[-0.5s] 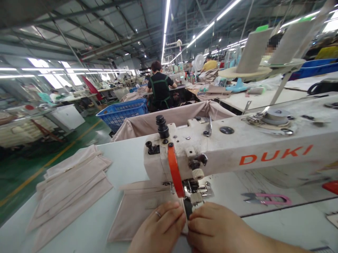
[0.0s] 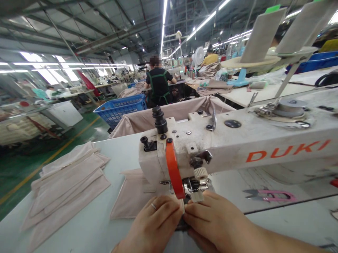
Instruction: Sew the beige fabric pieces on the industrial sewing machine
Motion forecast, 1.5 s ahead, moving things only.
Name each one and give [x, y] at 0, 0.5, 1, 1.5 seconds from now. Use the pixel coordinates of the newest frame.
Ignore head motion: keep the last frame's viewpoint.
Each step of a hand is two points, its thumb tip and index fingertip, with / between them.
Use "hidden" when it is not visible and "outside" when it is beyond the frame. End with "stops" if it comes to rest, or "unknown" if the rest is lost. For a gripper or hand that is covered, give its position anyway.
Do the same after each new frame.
beige fabric piece: [142, 194] [141, 194] [141, 180] [138, 175]
left hand: [176, 219]/[187, 210] [176, 217]/[188, 214] [173, 197]/[182, 199] [168, 186]/[178, 190]
right hand: [188, 226]/[182, 219] [191, 225]/[184, 223] [192, 216]/[182, 206] [191, 215]/[180, 204]

